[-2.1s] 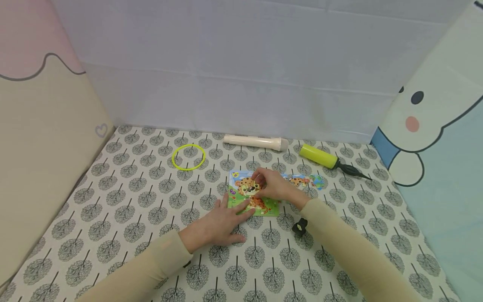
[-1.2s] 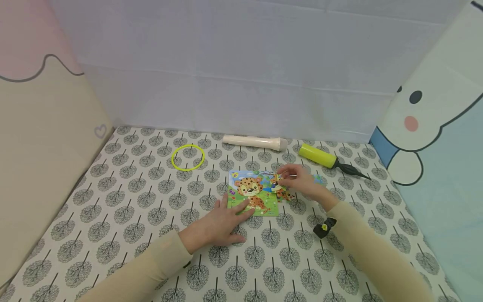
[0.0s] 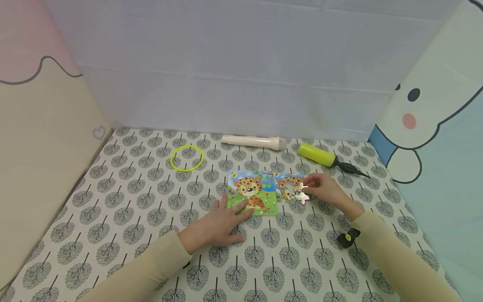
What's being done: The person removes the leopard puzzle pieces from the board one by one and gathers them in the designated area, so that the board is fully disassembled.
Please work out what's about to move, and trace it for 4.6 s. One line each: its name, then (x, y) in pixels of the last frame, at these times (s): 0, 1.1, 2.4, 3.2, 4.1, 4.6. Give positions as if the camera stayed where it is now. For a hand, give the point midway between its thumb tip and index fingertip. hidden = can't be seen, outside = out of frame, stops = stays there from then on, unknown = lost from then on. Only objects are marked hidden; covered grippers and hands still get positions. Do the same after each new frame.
right hand: (302, 187) (281, 186) (259, 186) stops

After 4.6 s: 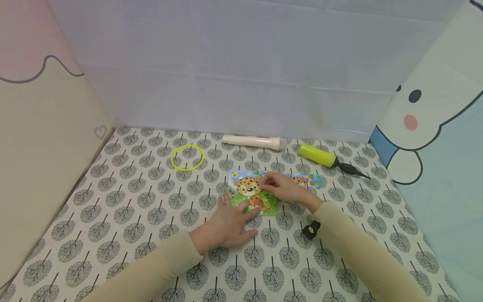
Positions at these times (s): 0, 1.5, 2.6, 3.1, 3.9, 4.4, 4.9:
green and blue edge puzzle piece: (269, 190) (321, 196) stops
left hand: (259, 219) (259, 222) (263, 229) (264, 235) stops
right hand: (261, 187) (315, 189) (312, 188) (280, 184) (240, 194) stops

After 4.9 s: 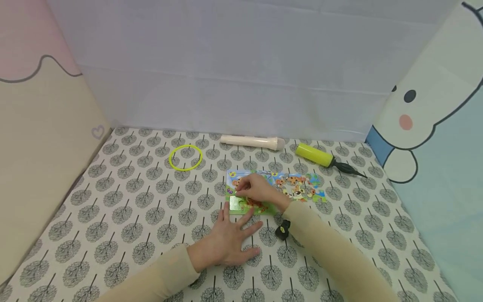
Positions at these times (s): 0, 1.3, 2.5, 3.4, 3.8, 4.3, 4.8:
green grass corner puzzle piece: (239, 203) (279, 205) (282, 214) stops
right hand: (235, 194) (278, 195) (271, 198) (244, 201) stops

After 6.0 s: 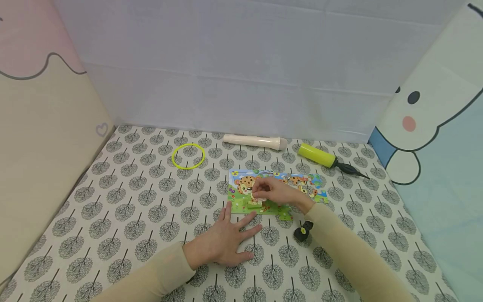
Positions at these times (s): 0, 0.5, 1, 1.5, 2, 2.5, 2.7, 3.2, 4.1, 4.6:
leopard body puzzle piece: (257, 199) (266, 196) (294, 205) (306, 212) stops
green corner puzzle piece with leopard tail: (270, 207) (270, 207) (270, 207) (270, 207) (270, 207) (270, 207) (270, 207) (270, 201) (279, 199) (309, 202)
right hand: (252, 195) (264, 191) (292, 201) (303, 209) (303, 209) (279, 197) (268, 196) (263, 199) (277, 191) (305, 194)

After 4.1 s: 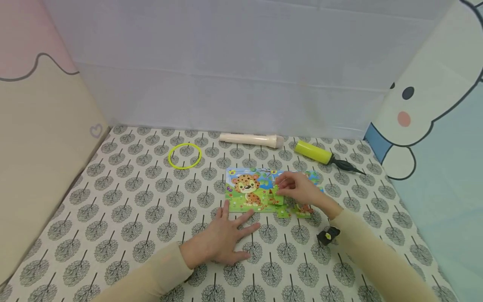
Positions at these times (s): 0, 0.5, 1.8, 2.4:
green corner puzzle piece with leopard tail: (276, 197) (306, 199) (325, 212) (325, 212)
right hand: (275, 189) (302, 191) (322, 205) (320, 202)

